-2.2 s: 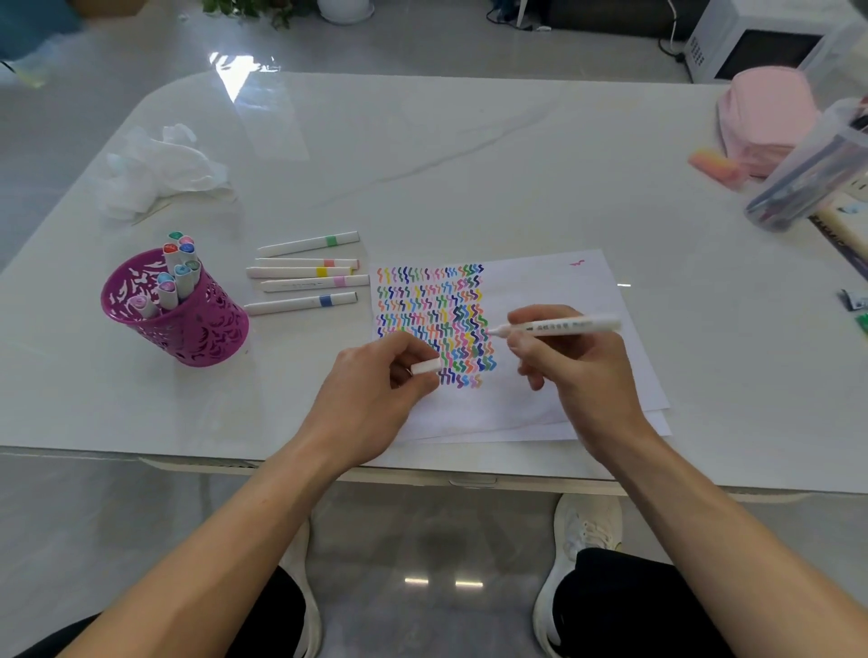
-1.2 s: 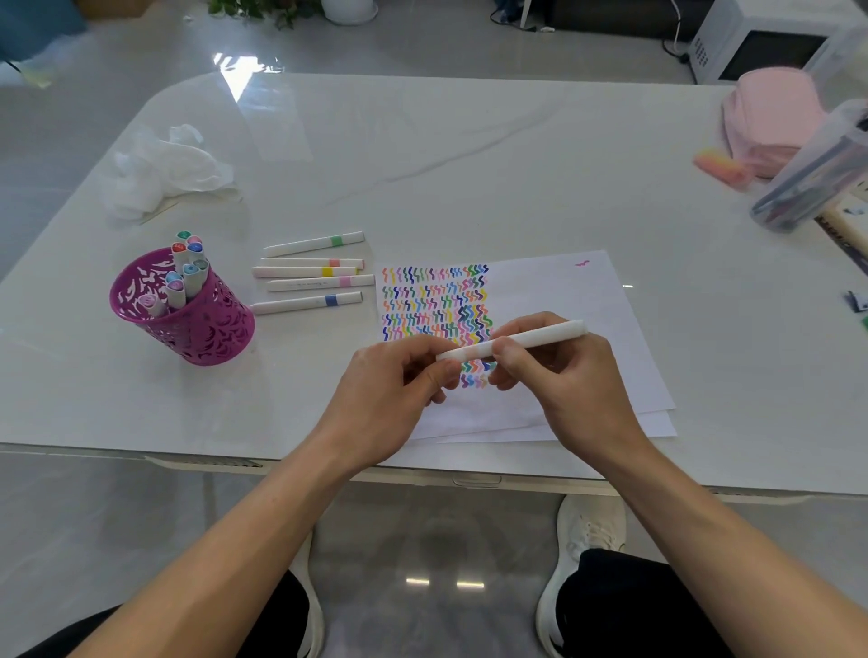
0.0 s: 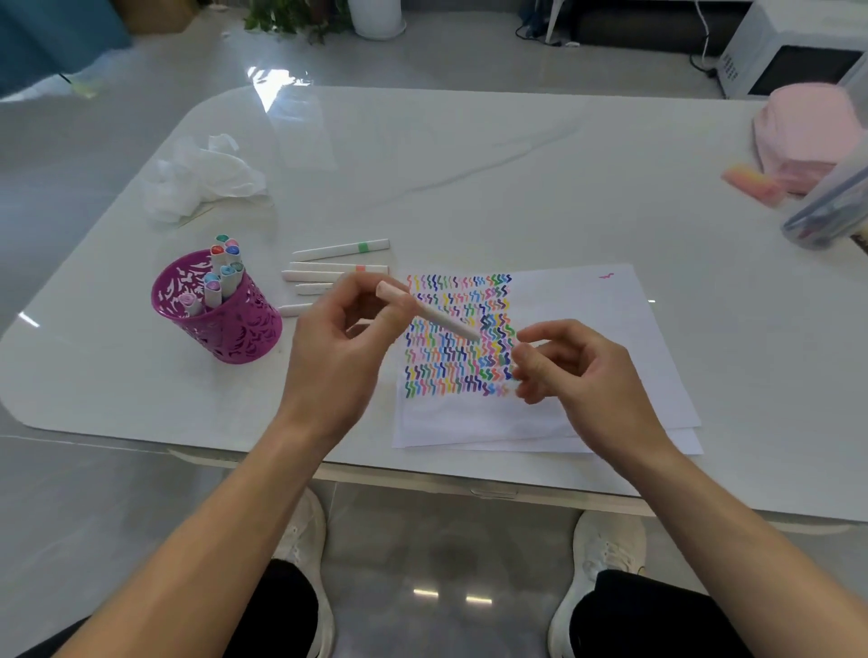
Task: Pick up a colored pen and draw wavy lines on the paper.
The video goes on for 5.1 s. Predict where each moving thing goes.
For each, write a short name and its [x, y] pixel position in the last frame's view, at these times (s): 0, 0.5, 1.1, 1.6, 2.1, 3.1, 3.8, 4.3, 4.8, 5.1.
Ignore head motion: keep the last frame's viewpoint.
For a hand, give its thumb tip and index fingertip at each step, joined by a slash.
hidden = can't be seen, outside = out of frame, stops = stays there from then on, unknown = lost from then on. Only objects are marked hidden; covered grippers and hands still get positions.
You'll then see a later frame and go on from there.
white marker with peach band: [429, 312] [282, 265] [153, 270] [191, 283] [195, 287] [202, 295] stops
white marker with blue band: [328, 308] [328, 308] [328, 308] [328, 308] [328, 308] [328, 308] [334, 314] [353, 319] [492, 351] [510, 386]
left hand: [408, 297]/[409, 298] [276, 245]/[259, 199] [126, 236]/[119, 206] [177, 264]/[176, 262] [185, 264]/[176, 252] [360, 335]/[364, 295] [357, 331]/[368, 299] [387, 312]/[390, 306] [466, 341]/[460, 323] [490, 380]/[472, 380]
right hand: [521, 349]/[521, 341] [506, 385]/[508, 384] [508, 388]/[506, 387] [508, 389]/[502, 387] [511, 387]/[506, 385] [508, 396]/[511, 396] [507, 396]/[511, 397] [507, 393]/[512, 393] [476, 392]/[488, 354] [490, 391]/[492, 378]

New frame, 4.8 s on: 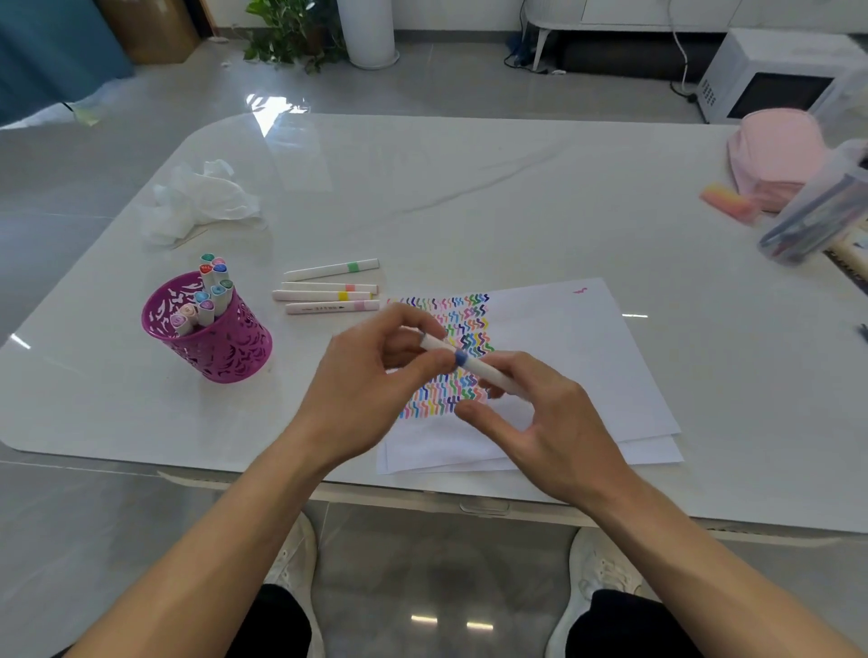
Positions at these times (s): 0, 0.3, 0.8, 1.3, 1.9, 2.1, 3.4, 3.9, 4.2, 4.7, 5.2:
white marker with blue band: [475, 366] [493, 401] [496, 414] [498, 413] [544, 391] [534, 383] [545, 413] [547, 414] [546, 416] [575, 379] [549, 363]
left hand: [450, 357]/[443, 340] [473, 396]/[457, 395] [469, 397]/[469, 428] [467, 392]/[470, 416] [448, 395]/[444, 390] [445, 402]/[443, 397] [440, 405]/[443, 395] [440, 406]/[442, 395] [438, 406]/[440, 394] [439, 399]/[442, 384] [452, 364]/[457, 362]
right hand: [459, 407]/[472, 370] [474, 406]/[477, 393] [471, 415]/[471, 415] [471, 411]/[456, 392] [552, 368]/[515, 365] [513, 379]/[517, 368] [506, 399]/[531, 407] [508, 405]/[533, 410] [505, 407]/[535, 413] [534, 366]/[545, 368] [517, 359]/[511, 355]

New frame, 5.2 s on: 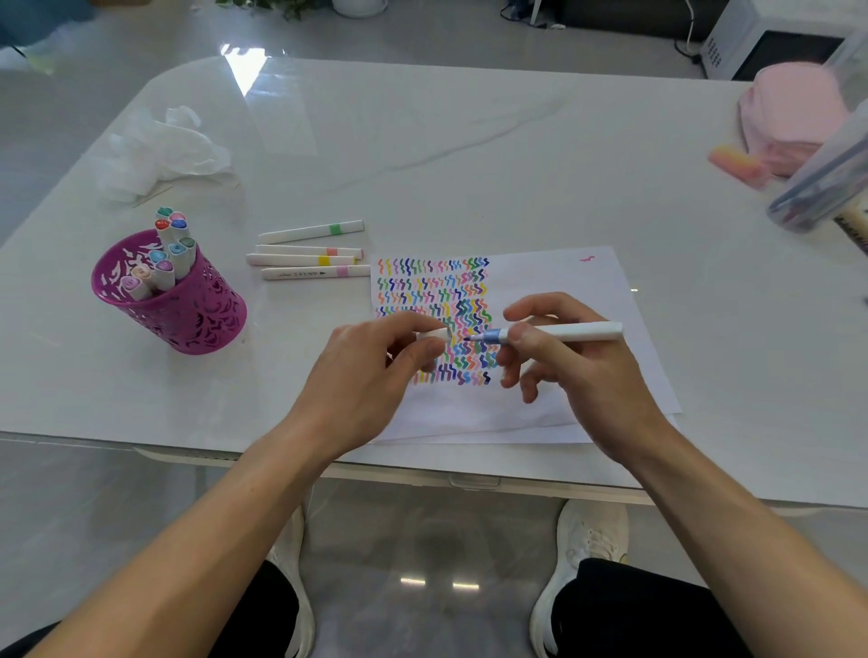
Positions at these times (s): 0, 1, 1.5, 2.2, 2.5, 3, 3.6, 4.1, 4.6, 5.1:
white marker with blue band: [549, 332] [521, 343] [521, 353] [498, 328] [389, 296] [71, 210] [122, 243] [140, 266] [156, 254] [156, 254]
left hand: [443, 334]/[448, 332] [448, 353]/[462, 347] [453, 362]/[462, 368] [440, 319]/[444, 319] [356, 272]/[355, 277] outside [107, 232]/[111, 206] [141, 249]/[134, 216] [307, 277]/[317, 251] [356, 315]/[340, 258]
right hand: [514, 329]/[507, 325] [493, 348]/[491, 344] [492, 358]/[490, 356] [502, 337]/[490, 329] [470, 359]/[478, 353] [473, 365]/[475, 365] [476, 360]/[476, 360] [474, 361]/[473, 360] [476, 358]/[476, 358] [492, 350]/[491, 352]

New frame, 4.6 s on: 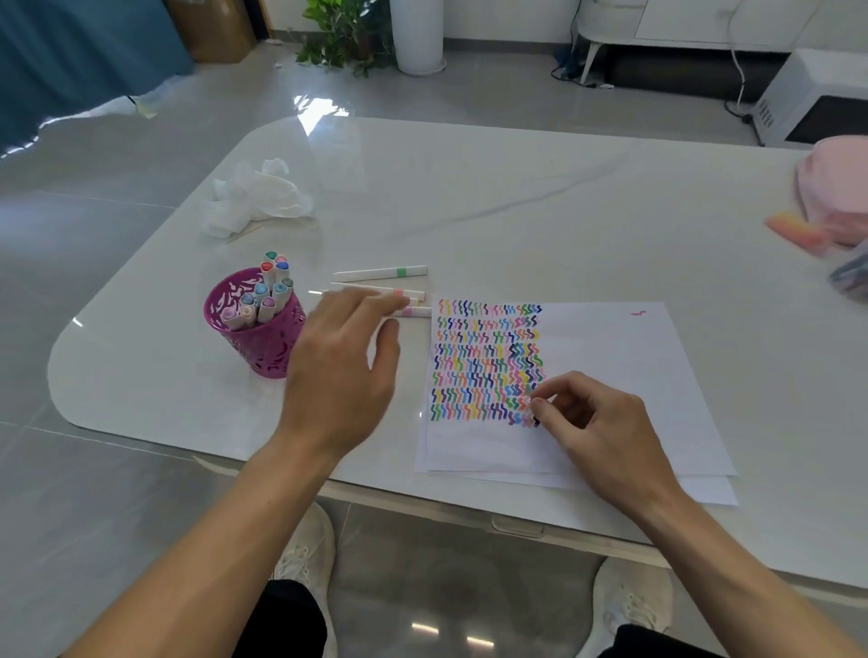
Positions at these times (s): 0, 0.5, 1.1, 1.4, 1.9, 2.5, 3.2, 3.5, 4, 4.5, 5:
white marker with pink band: [387, 311] [387, 311] [382, 332] [385, 339] [461, 375] [535, 402] [549, 433] [551, 430] [554, 434] [582, 411] [610, 392]
left hand: [388, 320]/[397, 298] [418, 354]/[408, 300] [402, 343]/[406, 326] [404, 336]/[402, 331] [473, 346]/[482, 324] [517, 385]/[501, 377] [529, 415]/[524, 437] [525, 415]/[526, 438] [524, 415]/[526, 437] [504, 383]/[501, 398] [497, 404]/[492, 392]
right hand: [532, 406]/[533, 405] [548, 399]/[548, 401] [550, 400]/[550, 402] [547, 400]/[546, 403] [542, 398]/[541, 400] [517, 419]/[526, 390] [526, 431]/[529, 430] [531, 430]/[531, 439] [525, 430]/[520, 431] [555, 397]/[574, 394] [585, 396]/[584, 362]

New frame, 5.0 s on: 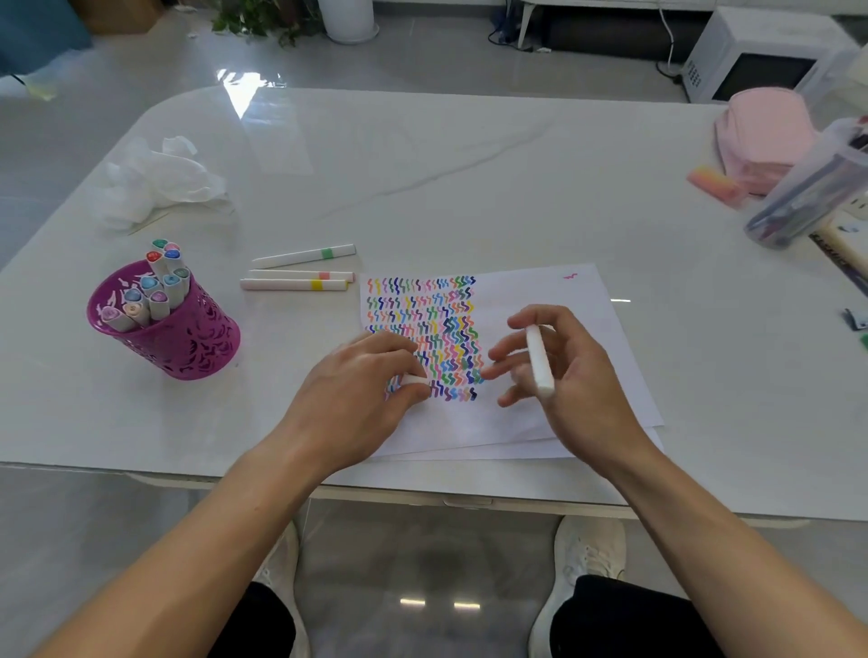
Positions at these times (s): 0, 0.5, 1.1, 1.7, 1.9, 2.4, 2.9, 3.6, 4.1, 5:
white marker with pink band: [538, 358] [541, 390] [538, 399] [541, 400] [541, 400] [550, 384] [542, 350] [539, 357] [503, 359] [501, 362]
left hand: [429, 382]/[425, 370] [423, 383]/[421, 384] [423, 381]/[424, 381] [423, 383]/[422, 377] [423, 382]/[422, 376] [419, 382]/[420, 375] [434, 358]/[440, 342] [454, 374]/[457, 362] [452, 373]/[458, 367] [445, 373]/[448, 373]
right hand: [516, 365]/[510, 331] [498, 381]/[518, 380] [494, 386]/[521, 393] [495, 394]/[525, 397] [496, 394]/[526, 397] [510, 376]/[529, 379] [500, 342]/[491, 339] [496, 351]/[486, 355] [484, 359]/[487, 358] [496, 352]/[478, 360]

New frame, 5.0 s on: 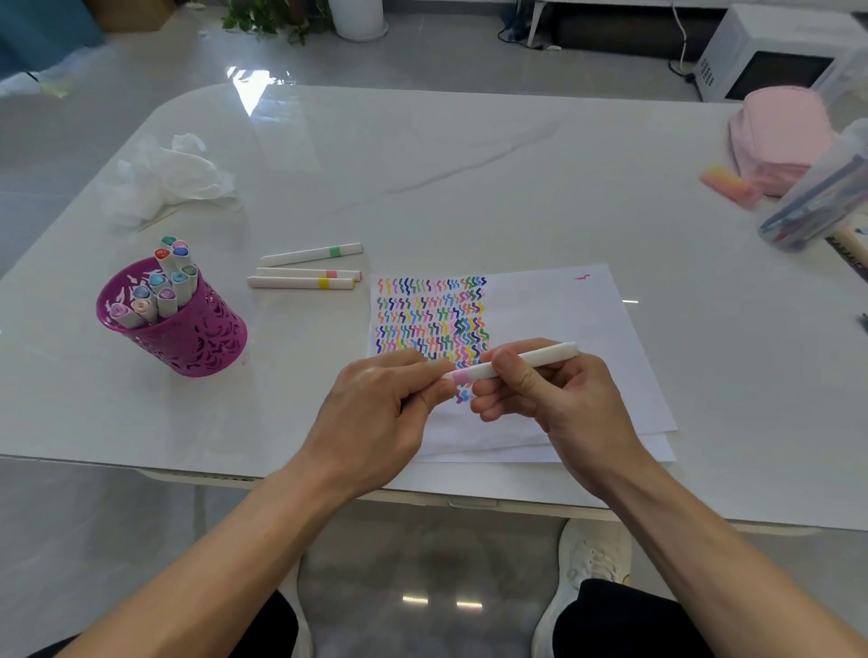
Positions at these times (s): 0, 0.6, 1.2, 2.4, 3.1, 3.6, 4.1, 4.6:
white marker with pink band: [509, 364] [513, 364] [371, 292] hidden [119, 302] stops
white marker with yellow band: [301, 282] [301, 282] [301, 282] [301, 282] [301, 282] [301, 282] [305, 309] [420, 345]
left hand: [452, 374]/[454, 373] [456, 374]/[465, 376] [367, 291]/[357, 279] [129, 265]/[147, 245] [330, 318]/[344, 301] [334, 307]/[333, 267] [341, 312]/[346, 306] [412, 300]/[428, 273]
right hand: [503, 353]/[485, 361] [502, 354]/[483, 362] [509, 332]/[500, 342] [516, 341]/[505, 334] [525, 346]/[511, 338] [527, 348]/[514, 341] [527, 347]/[514, 338] [485, 347]/[479, 344]

